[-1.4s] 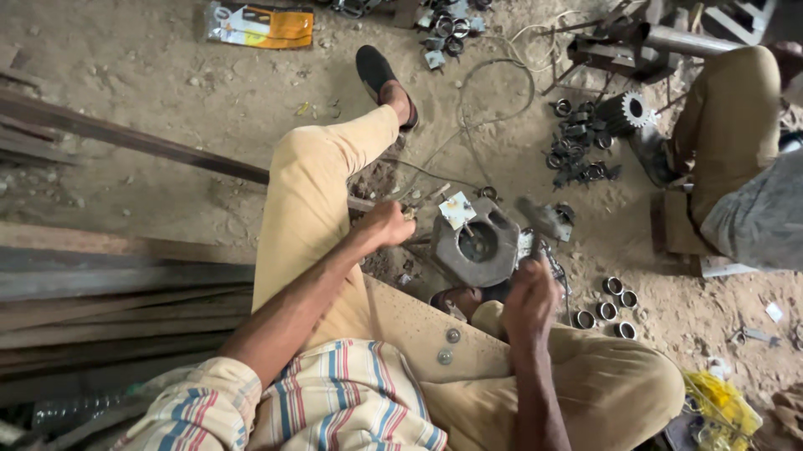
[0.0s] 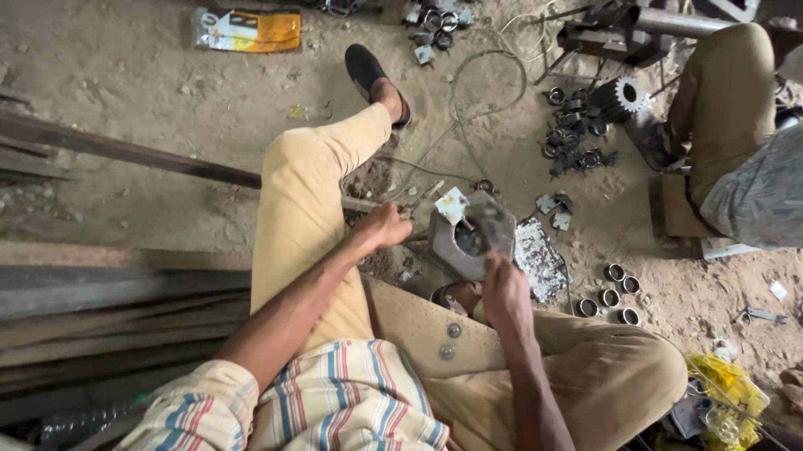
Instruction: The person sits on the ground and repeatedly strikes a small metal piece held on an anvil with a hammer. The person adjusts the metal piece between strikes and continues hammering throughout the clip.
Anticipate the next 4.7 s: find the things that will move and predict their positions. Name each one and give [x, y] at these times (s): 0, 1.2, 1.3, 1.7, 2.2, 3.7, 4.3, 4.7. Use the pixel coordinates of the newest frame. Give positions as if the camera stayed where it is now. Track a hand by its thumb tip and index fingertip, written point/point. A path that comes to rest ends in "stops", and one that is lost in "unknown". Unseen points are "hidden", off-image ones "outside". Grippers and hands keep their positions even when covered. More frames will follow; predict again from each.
ball-peen hammer: [489, 238] [479, 219] [475, 221] [473, 221] [475, 222] [478, 223] [474, 228] [469, 222]
right hand: [493, 260]/[486, 263] [489, 251]/[490, 255] [476, 257]/[488, 246] [479, 252]/[487, 242] [479, 251]/[482, 245] [480, 255]/[486, 246] [478, 256]/[482, 249] [473, 258]/[481, 244]

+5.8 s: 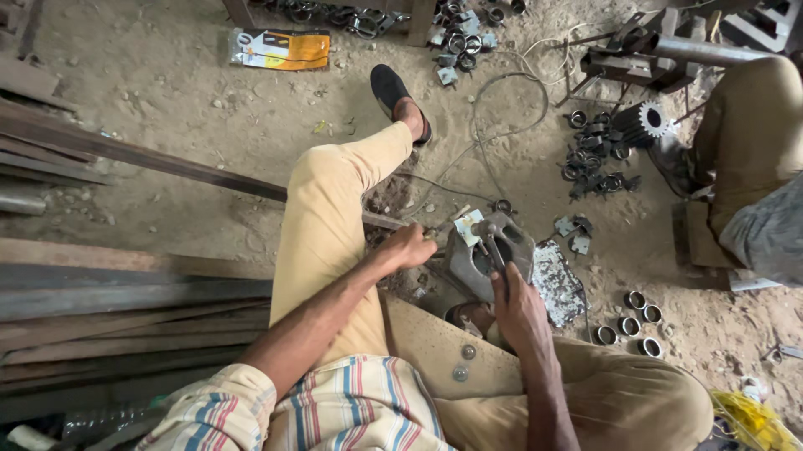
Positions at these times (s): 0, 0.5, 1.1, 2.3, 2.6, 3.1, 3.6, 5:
ball-peen hammer: [492, 243] [501, 243] [495, 243] [504, 242] [520, 229] [511, 237] stops
left hand: [429, 245]/[417, 237] [428, 246]/[414, 239] [429, 247]/[417, 241] [430, 245]/[418, 242] [428, 244]/[416, 243] [419, 244]/[406, 236] [419, 241]/[417, 238] [413, 240]/[412, 240]
right hand: [495, 276]/[506, 264] [504, 275]/[514, 267] [499, 275]/[508, 269] [511, 270]/[518, 255] [525, 266]/[531, 238] [511, 269]/[516, 236] [515, 271]/[517, 237] [518, 270]/[527, 238]

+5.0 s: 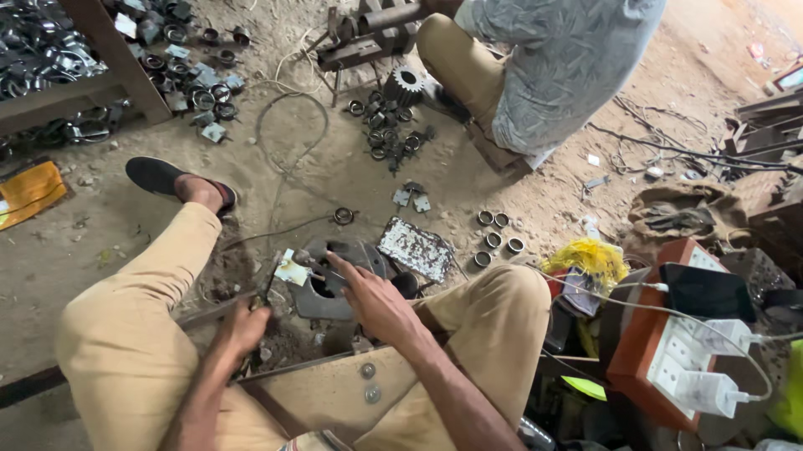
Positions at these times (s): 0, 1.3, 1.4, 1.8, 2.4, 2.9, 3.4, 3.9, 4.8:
ball-peen hammer: [319, 264] [344, 247] [318, 264] [383, 247] [335, 255] [332, 259] [333, 254] [317, 266] [344, 251]
left hand: [262, 313]/[265, 312] [274, 310]/[265, 313] [274, 310]/[264, 311] [273, 310]/[266, 312] [263, 311]/[259, 309] [263, 312]/[255, 313] [261, 320]/[257, 328] [258, 321]/[256, 327] [270, 309]/[265, 307]
right hand: [343, 291]/[333, 259] [341, 280]/[346, 266] [336, 295]/[334, 275] [365, 274]/[366, 264] [340, 285]/[345, 268] [337, 281]/[347, 264] [337, 279]/[349, 274] [327, 288]/[339, 281] [343, 275]/[349, 262]

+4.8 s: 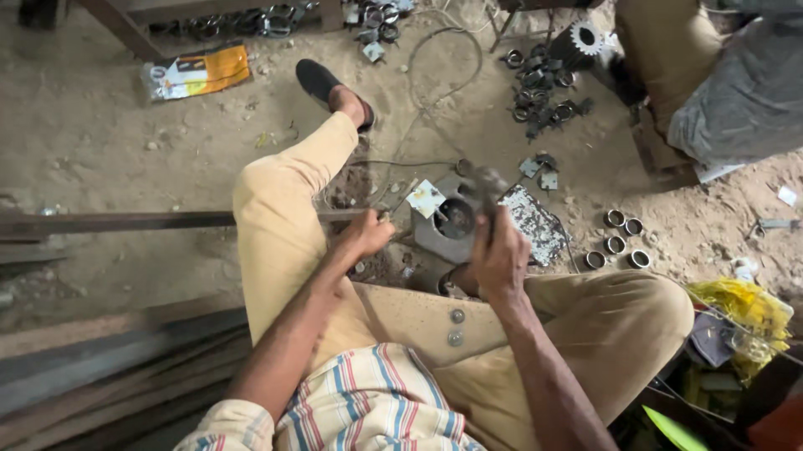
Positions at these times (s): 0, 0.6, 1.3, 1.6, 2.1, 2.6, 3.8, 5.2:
ball-peen hammer: [488, 195] [489, 194] [445, 209] [437, 232] [442, 240] [464, 224] [484, 200] [466, 206]
right hand: [479, 218]/[489, 209] [478, 217]/[492, 207] [447, 231]/[457, 231] [448, 257]/[455, 244] [454, 261]/[460, 262] [471, 251]/[472, 252] [479, 228]/[495, 213] [461, 232]/[468, 223]

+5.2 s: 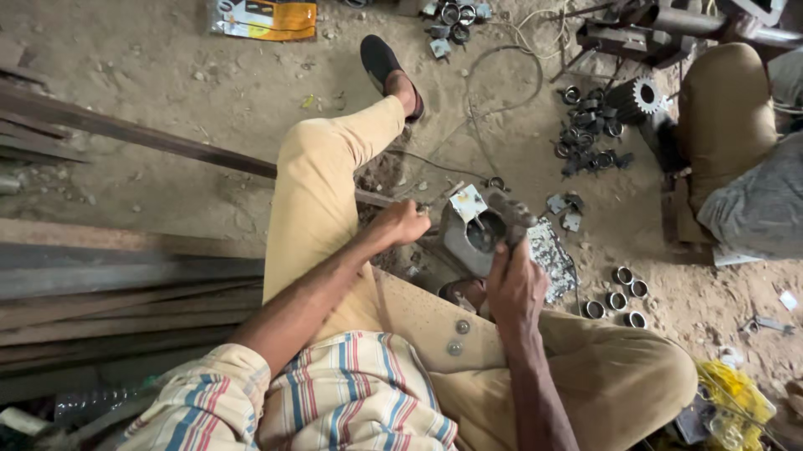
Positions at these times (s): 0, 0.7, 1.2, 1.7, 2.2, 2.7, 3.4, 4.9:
ball-peen hammer: [513, 220] [488, 221] [501, 216] [480, 200] [478, 197] [504, 208] [494, 211] [499, 221]
right hand: [502, 245]/[509, 238] [488, 246]/[499, 252] [509, 245]/[517, 219] [494, 241]/[488, 213] [496, 245]/[488, 207] [504, 243]/[510, 210] [496, 249]/[496, 207] [500, 241]/[508, 229]

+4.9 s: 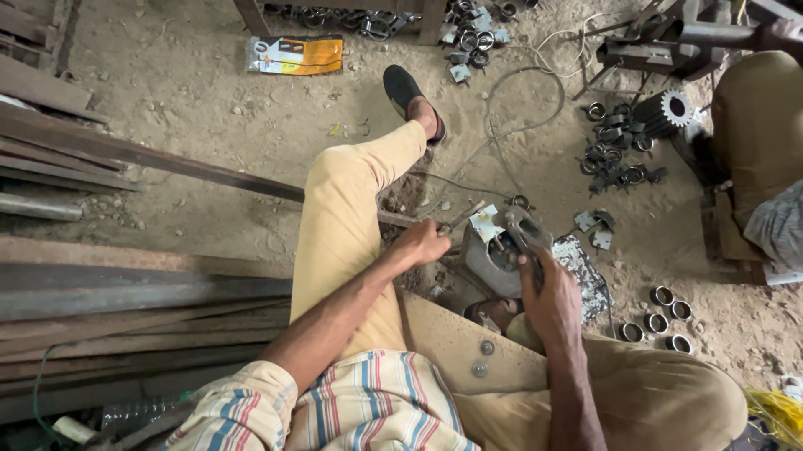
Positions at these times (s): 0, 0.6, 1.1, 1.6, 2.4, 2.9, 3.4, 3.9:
ball-peen hammer: [519, 238] [563, 236] [536, 236] [511, 243] stops
right hand: [521, 258]/[529, 246] [555, 260]/[562, 255] [532, 264]/[542, 255] [512, 270]/[522, 261] [508, 269]/[514, 273] [507, 267]/[516, 261] stops

